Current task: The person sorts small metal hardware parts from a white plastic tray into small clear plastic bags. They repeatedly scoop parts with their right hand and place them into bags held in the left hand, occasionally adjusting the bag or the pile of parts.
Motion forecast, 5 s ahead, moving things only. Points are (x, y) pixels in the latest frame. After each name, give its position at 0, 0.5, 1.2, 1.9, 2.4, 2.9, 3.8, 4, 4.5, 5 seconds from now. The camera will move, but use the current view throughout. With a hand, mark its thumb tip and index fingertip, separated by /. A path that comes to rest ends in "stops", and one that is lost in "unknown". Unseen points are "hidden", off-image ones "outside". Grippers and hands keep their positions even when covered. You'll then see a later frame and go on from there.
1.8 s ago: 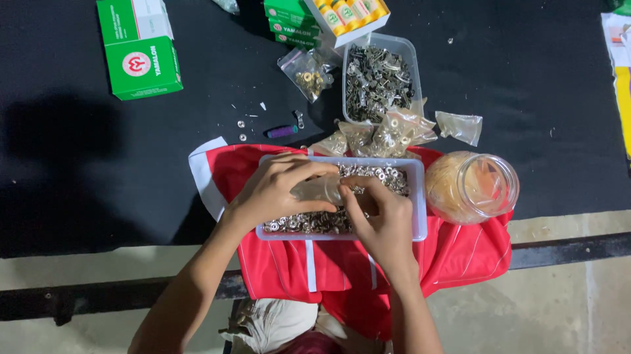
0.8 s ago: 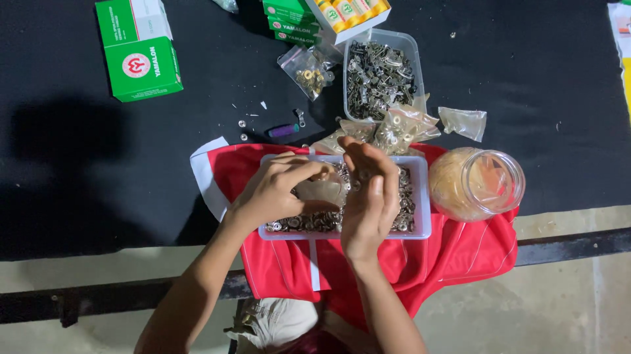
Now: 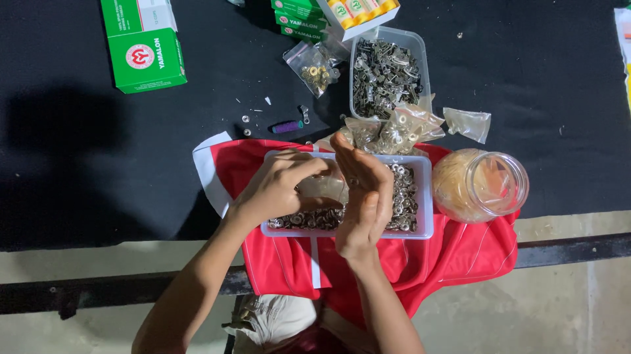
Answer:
small clear plastic bag: (323, 189) (325, 183) (319, 160) (321, 166) (323, 168) (324, 172) (326, 181) (326, 181) (327, 184) (327, 190)
left hand: (341, 202)/(332, 175) (338, 194)/(339, 166) (328, 166)/(336, 142) (334, 174)/(338, 150) (334, 178)/(340, 152) (338, 185)/(343, 153) (340, 205)/(345, 157) (340, 204)/(345, 157) (339, 204)/(347, 164) (343, 211)/(354, 173)
right hand: (377, 195)/(357, 155) (362, 215)/(346, 154) (322, 217)/(353, 177) (338, 199)/(340, 171) (350, 181)/(342, 170) (356, 183)/(357, 169) (351, 189)/(362, 177) (350, 189)/(361, 176) (349, 191)/(360, 180) (349, 194)/(359, 186)

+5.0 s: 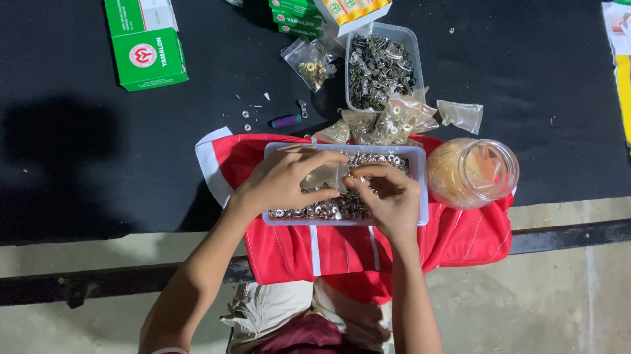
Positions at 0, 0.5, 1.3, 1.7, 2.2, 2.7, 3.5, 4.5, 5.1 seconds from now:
small clear plastic bag: (325, 177) (325, 176) (325, 170) (329, 168) (313, 140) (312, 142) (322, 147) (312, 166) (319, 171)
left hand: (341, 197)/(351, 160) (343, 198)/(351, 160) (341, 190)/(347, 151) (341, 187)/(349, 148) (312, 150)/(329, 127) (312, 147)/(326, 130) (327, 155)/(332, 138) (330, 183)/(336, 158) (330, 186)/(342, 161)
right hand: (347, 181)/(356, 173) (345, 182)/(352, 174) (350, 175)/(352, 167) (350, 175)/(355, 169) (357, 173)/(355, 167) (334, 178)/(333, 168) (345, 169)/(343, 161) (332, 187)/(335, 173) (343, 178)/(345, 176)

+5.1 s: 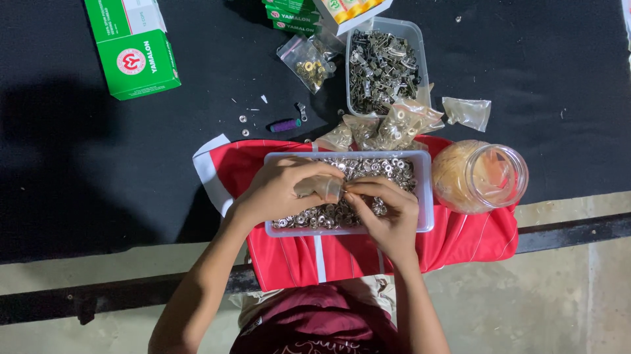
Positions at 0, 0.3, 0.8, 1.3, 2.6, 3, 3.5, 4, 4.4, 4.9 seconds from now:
small clear plastic bag: (320, 187) (321, 185) (322, 172) (318, 176) (313, 183) stops
left hand: (332, 201)/(344, 176) (333, 200)/(342, 172) (329, 178)/(338, 164) (321, 184)/(330, 163) (325, 187)/(335, 180) (333, 190)/(340, 175) (330, 190)/(338, 172) (331, 192)/(341, 179) (332, 193)/(339, 178) (328, 193)/(333, 181)
right hand: (346, 193)/(347, 191) (347, 191)/(343, 189) (329, 201)/(330, 189) (338, 194)/(341, 185) (343, 198)/(346, 193) (346, 192)/(345, 182) (346, 196)/(351, 186) (338, 200)/(346, 188) (345, 199)/(355, 188) (336, 199)/(336, 189)

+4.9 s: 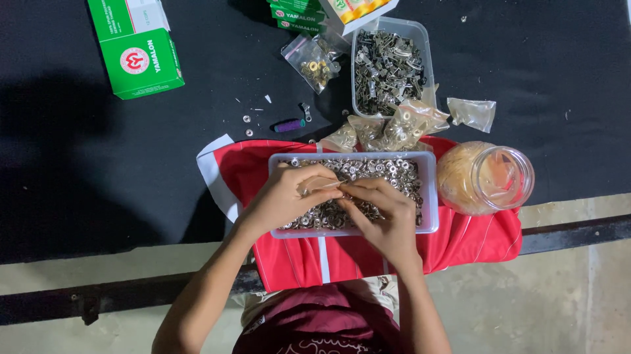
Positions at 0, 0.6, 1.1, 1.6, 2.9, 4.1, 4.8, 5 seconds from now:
small clear plastic bag: (319, 186) (319, 192) (319, 195) (316, 189) (312, 169) (320, 171) (323, 179) (325, 180)
left hand: (333, 194)/(339, 182) (336, 201)/(346, 181) (338, 221)/(341, 181) (344, 214)/(344, 175) (324, 187)/(321, 137) (330, 182)/(331, 143) (336, 194)/(340, 152) (335, 195)/(337, 151)
right hand: (341, 201)/(342, 191) (355, 194)/(360, 190) (346, 207)/(337, 200) (361, 202)/(356, 197) (383, 200)/(388, 183) (341, 198)/(344, 181) (350, 196)/(345, 178) (350, 198)/(347, 186)

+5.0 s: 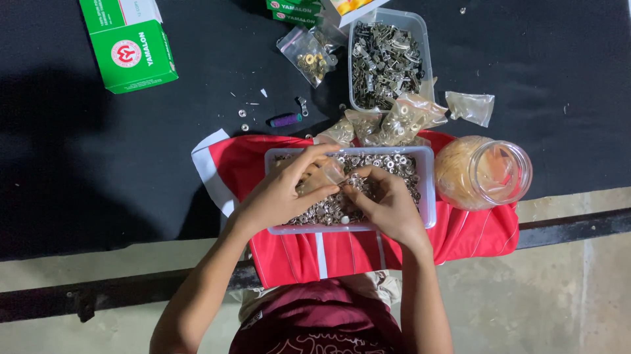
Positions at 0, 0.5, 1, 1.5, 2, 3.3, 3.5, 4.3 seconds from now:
small clear plastic bag: (322, 176) (315, 156) (311, 159) (313, 161) (324, 179) (317, 160) stops
left hand: (333, 190)/(335, 146) (325, 172)/(319, 129) (321, 167)/(315, 125) (327, 174)/(317, 125) (344, 199)/(336, 138) (327, 171)/(326, 142) (328, 174)/(324, 142) (325, 170)/(329, 139)
right hand: (348, 194)/(346, 182) (342, 200)/(336, 196) (325, 221)/(322, 219) (334, 215)/(332, 214) (368, 179)/(372, 169) (335, 197)/(331, 180) (332, 198)/(330, 177) (349, 181)/(339, 171)

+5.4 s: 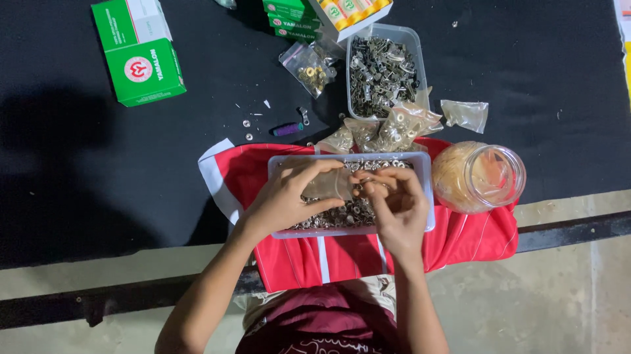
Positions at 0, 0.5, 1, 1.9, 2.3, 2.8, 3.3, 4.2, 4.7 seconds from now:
small clear plastic bag: (328, 184) (327, 182) (318, 170) (320, 173) (321, 173) (322, 173) (319, 174) (318, 181) (316, 182)
left hand: (341, 204)/(343, 163) (340, 203)/(338, 159) (334, 185)/(333, 148) (336, 188)/(332, 149) (336, 190)/(332, 150) (339, 191)/(333, 148) (332, 183)/(335, 153) (331, 189)/(341, 155) (329, 190)/(337, 157)
right hand: (367, 186)/(378, 171) (350, 188)/(362, 172) (358, 200)/(354, 188) (352, 188)/(349, 180) (347, 193)/(342, 180) (341, 186)/(337, 178) (348, 190)/(347, 179) (342, 191)/(340, 177) (341, 190)/(340, 178)

